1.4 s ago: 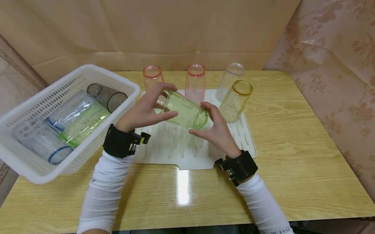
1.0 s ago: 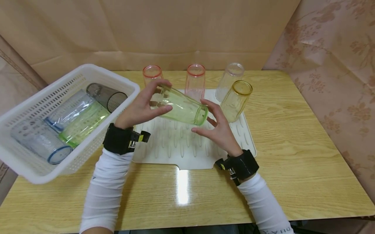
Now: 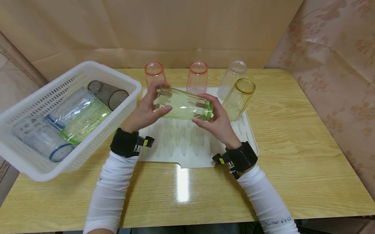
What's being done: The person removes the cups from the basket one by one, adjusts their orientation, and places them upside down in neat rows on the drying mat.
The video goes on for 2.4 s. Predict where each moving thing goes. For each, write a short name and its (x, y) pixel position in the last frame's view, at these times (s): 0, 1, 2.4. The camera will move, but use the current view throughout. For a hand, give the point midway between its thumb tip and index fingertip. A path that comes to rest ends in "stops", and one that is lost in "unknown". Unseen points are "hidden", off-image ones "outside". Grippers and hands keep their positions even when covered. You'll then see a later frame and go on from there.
green translucent cup: (183, 105) (189, 105) (196, 106)
left hand: (171, 97) (164, 105) (163, 112)

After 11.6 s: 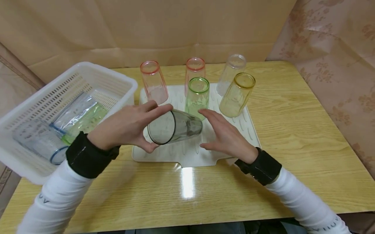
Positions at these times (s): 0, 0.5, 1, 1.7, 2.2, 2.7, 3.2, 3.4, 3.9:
smoky gray translucent cup: (176, 126) (185, 133) (188, 133) (189, 132) (186, 134) (185, 134) (179, 130) (178, 129) (174, 128)
left hand: (165, 130) (175, 136) (176, 134) (184, 136) (182, 138) (177, 137) (168, 132) (166, 132) (162, 131)
right hand: (200, 129) (196, 133) (201, 135) (202, 136) (199, 136) (197, 135) (200, 132) (198, 132) (194, 128)

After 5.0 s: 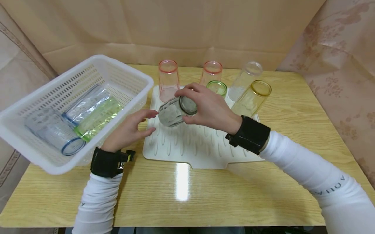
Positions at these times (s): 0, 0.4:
right hand: (181, 108) (171, 102)

